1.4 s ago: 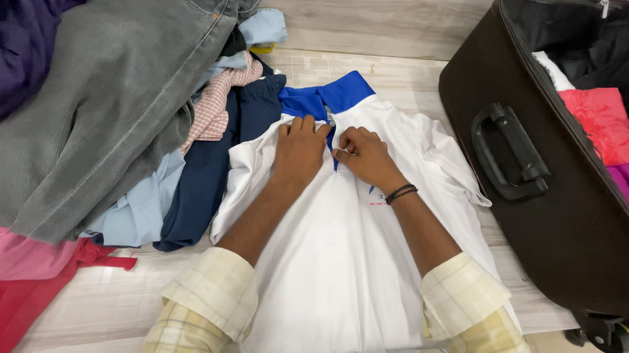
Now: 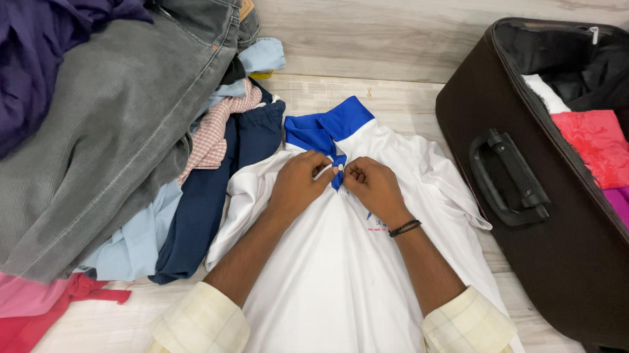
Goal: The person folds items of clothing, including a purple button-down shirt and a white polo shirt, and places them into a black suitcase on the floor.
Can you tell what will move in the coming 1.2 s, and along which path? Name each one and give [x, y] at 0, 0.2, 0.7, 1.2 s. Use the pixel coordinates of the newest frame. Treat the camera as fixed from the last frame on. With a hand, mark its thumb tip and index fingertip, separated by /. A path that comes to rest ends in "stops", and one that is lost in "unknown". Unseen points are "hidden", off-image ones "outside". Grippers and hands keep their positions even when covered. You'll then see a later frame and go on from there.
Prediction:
right hand: [346, 178]/[349, 177] [343, 176]/[347, 177] [342, 178]/[348, 178] [341, 176]/[345, 159]

